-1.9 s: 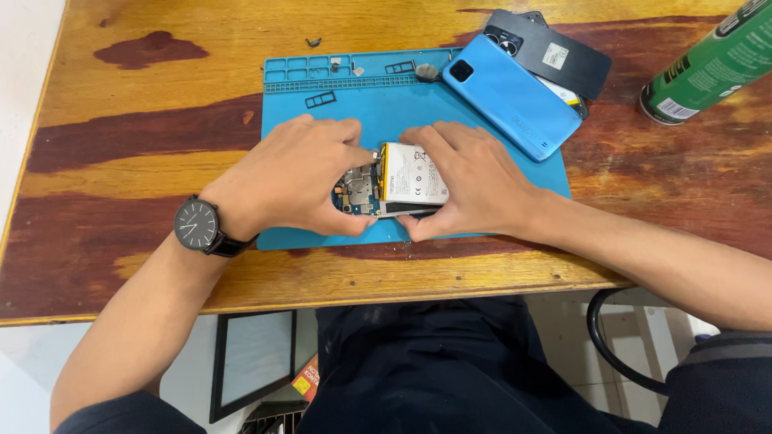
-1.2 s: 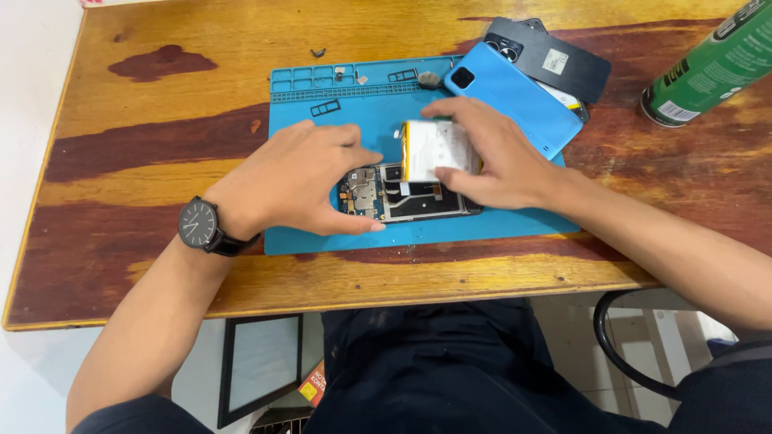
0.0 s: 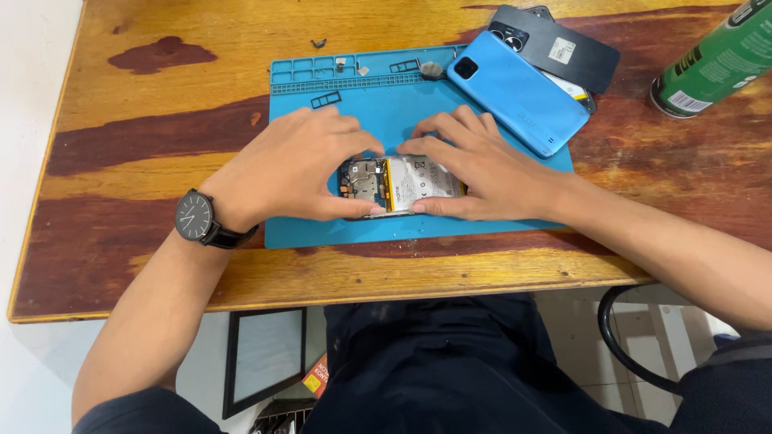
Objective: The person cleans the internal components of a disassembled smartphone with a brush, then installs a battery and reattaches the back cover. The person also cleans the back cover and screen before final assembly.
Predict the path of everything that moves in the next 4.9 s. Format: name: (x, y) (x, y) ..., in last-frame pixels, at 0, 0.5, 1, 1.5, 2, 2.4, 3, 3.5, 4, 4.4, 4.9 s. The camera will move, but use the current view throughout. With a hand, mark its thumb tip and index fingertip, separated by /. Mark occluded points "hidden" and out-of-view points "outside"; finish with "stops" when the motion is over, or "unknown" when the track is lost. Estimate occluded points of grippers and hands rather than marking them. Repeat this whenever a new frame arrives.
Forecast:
left hand: (375, 215)/(375, 154) (377, 230)/(366, 193) (377, 227)/(372, 168) (374, 224)/(369, 170) (374, 226)/(369, 173) (375, 226)/(369, 176) (375, 227)/(364, 177) (373, 228)/(357, 192) stops
right hand: (418, 217)/(400, 157) (413, 217)/(392, 197) (408, 217)/(384, 200) (403, 230)/(384, 198) (403, 235)/(384, 196) (405, 232)/(383, 196) (407, 235)/(390, 194) (410, 226)/(390, 178) (401, 230)/(393, 181) (406, 226)/(392, 178) (407, 218)/(391, 175)

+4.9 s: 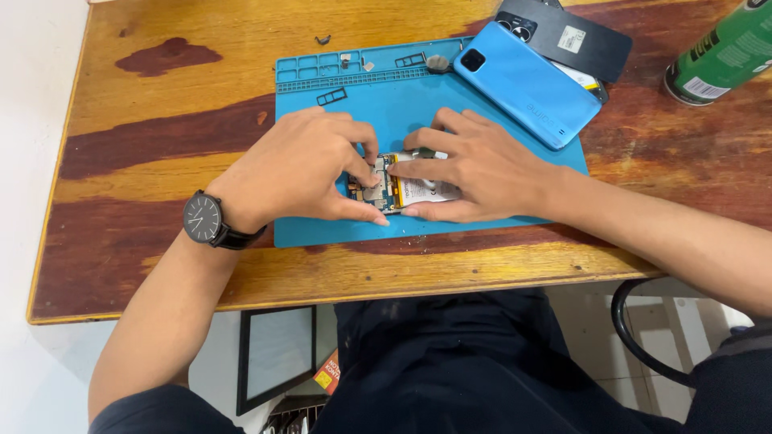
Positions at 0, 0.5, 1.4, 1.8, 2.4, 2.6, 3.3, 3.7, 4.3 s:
left hand: (377, 227)/(365, 189) (386, 221)/(376, 171) (392, 227)/(364, 173) (392, 225)/(373, 177) (395, 227)/(384, 169) (385, 222)/(377, 170) (397, 221)/(372, 175) (396, 220)/(370, 185) (398, 226)/(386, 175)
right hand: (413, 217)/(396, 173) (422, 215)/(397, 174) (424, 208)/(399, 161) stops

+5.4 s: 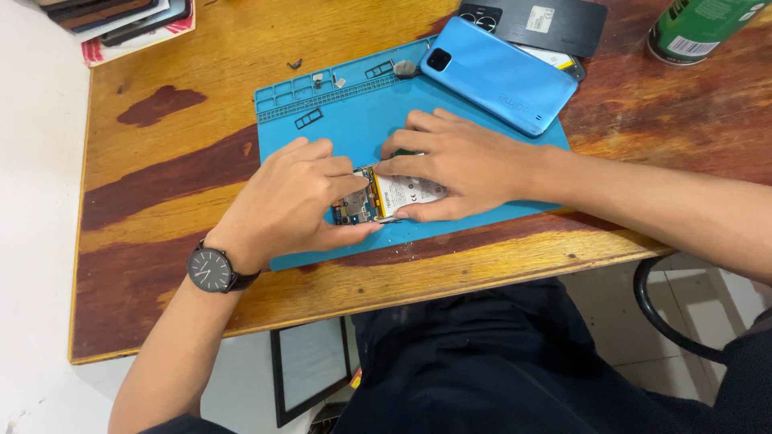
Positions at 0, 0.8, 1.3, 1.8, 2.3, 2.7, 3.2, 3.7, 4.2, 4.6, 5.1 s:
white phone battery: (409, 190) (409, 188) (411, 189) (411, 188) (402, 179) (401, 179) (409, 194) (408, 185) (409, 182) (392, 173) (356, 148)
opened smartphone body: (393, 193) (393, 191) (396, 190) (393, 190) (388, 189) (389, 191) (392, 192) (394, 190) (395, 187) (380, 175) (345, 151)
blue phone back cover: (499, 75) (499, 75) (499, 75) (499, 75) (499, 75) (499, 75) (499, 75) (499, 75) (482, 78) (485, 82) (495, 80)
left hand: (376, 230)/(356, 190) (372, 227)/(355, 198) (376, 228)/(355, 212) (375, 233)/(351, 205) (365, 240)/(348, 173) (368, 240)/(348, 178) (364, 243)/(349, 191) (361, 259)/(346, 182) (384, 238)/(383, 147) (362, 217)/(368, 136) (331, 192)/(325, 128)
right hand: (406, 219)/(378, 172) (406, 219)/(378, 172) (407, 217)/(378, 171) (407, 219)/(378, 173) (406, 225)/(374, 200) (404, 223)/(378, 201) (403, 225)/(369, 186) (417, 198)/(381, 148) (472, 88)/(492, 75) (472, 114)/(479, 87) (488, 60)/(506, 27)

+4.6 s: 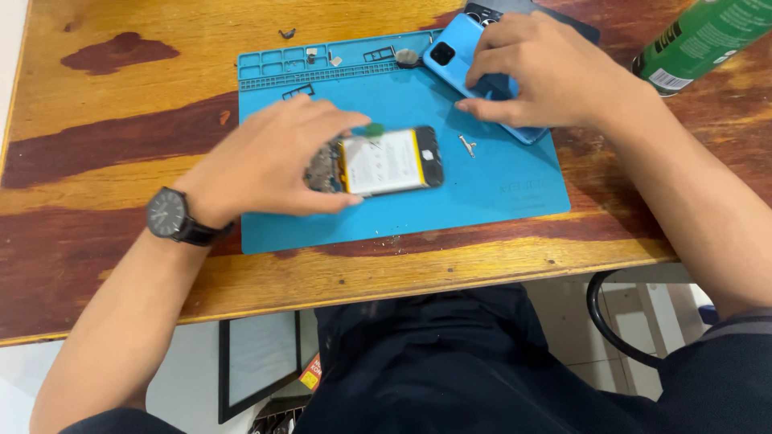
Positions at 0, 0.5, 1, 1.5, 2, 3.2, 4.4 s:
white phone battery: (382, 163) (345, 133) stops
opened smartphone body: (373, 163) (336, 135) (335, 136) (335, 138) (339, 138) stops
blue phone back cover: (485, 80) (493, 80) (464, 98) (452, 123) (446, 130) stops
black cleaning brush: (409, 57) (409, 57) (409, 57) (409, 57) (472, 81) (435, 158) (452, 147)
left hand: (350, 205)/(364, 121) (318, 177)/(316, 108) (319, 177)/(318, 109) (318, 190)/(325, 102) (318, 182)/(333, 105) stops
right hand: (467, 111)/(475, 85) (485, 61)/(504, 30) (466, 122)/(497, 61) (473, 109)/(481, 94) (494, 97)/(495, 76) (433, 136)/(472, 119) (451, 141)/(477, 104)

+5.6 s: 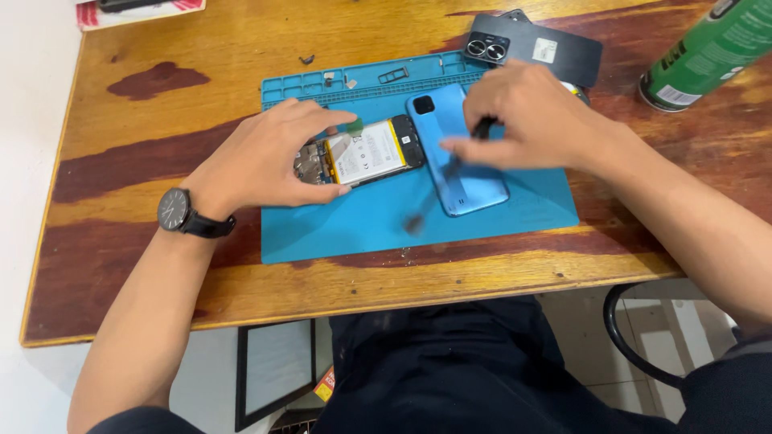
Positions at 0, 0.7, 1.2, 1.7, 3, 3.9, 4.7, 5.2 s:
white phone battery: (365, 152) (380, 161) (388, 163) hidden (398, 172) hidden hidden hidden
opened smartphone body: (358, 154) (371, 162) (378, 165) (329, 165) (384, 177) (311, 176) (373, 142) (378, 167)
blue phone back cover: (457, 149) (462, 120) (464, 97) (414, 153) (367, 133) (384, 162) (380, 172) (378, 164)
black cleaning brush: (454, 166) (452, 71) (456, 37) (424, 138) (425, 130) (413, 149) (421, 169) (411, 147)
left hand: (339, 192)/(351, 120) (352, 203)/(363, 118) (356, 204)/(372, 165) (364, 197)/(343, 77) (325, 165)/(327, 115) (351, 224)/(347, 139) (337, 223)/(338, 148) (336, 214)/(331, 144)
right hand: (451, 154)/(481, 132) (470, 169)/(505, 85) (483, 143)/(509, 68) (456, 194)/(454, 129) (478, 175)/(480, 130) (432, 188)/(445, 134) (432, 201)/(443, 142) (430, 190)/(441, 135)

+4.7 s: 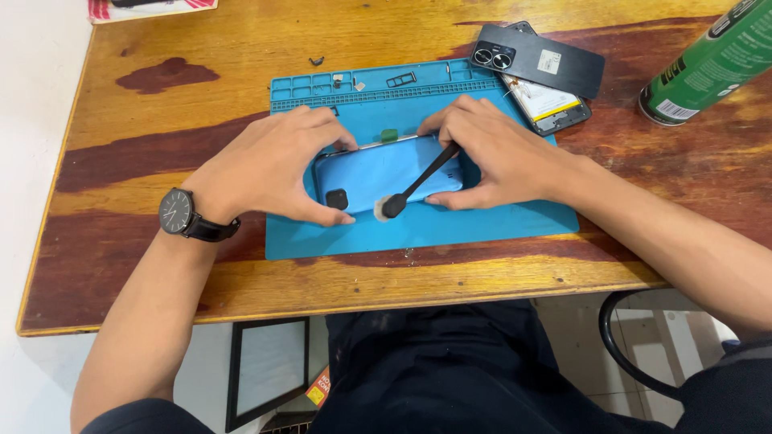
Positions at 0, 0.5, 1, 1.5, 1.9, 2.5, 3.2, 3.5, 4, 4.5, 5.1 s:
opened smartphone body: (381, 146) (385, 171) (385, 170) (385, 167) (390, 150) (402, 192) (397, 219) (402, 187) (405, 153) (267, 96) (273, 127)
blue phone back cover: (388, 175) (386, 167) (386, 166) (385, 166) (394, 167) (404, 201) (397, 240) (396, 202) (404, 166) (267, 93) (272, 124)
black cleaning brush: (427, 174) (417, 153) (416, 152) (428, 132) (490, 76) (450, 191) (427, 268) (433, 276) (448, 189) (514, 36) (522, 21)
left hand: (343, 224)/(347, 151) (342, 215)/(340, 147) (336, 223)/(336, 148) (341, 217)/(333, 154) (355, 186)/(350, 179) (378, 216)/(383, 192) (377, 251)/(395, 198) (380, 214)/(390, 190) (383, 168)/(378, 151) (233, 70)/(229, 101) (296, 151)/(239, 152)
right hand: (437, 205)/(450, 149) (435, 195)/(448, 142) (433, 195)/(442, 142) (435, 193)/(452, 142) (454, 159)/(497, 131) (446, 208)/(465, 178) (436, 249)/(438, 215) (415, 215)/(441, 207) (427, 180)/(461, 158) (511, 115)/(558, 53) (522, 98)/(565, 51)

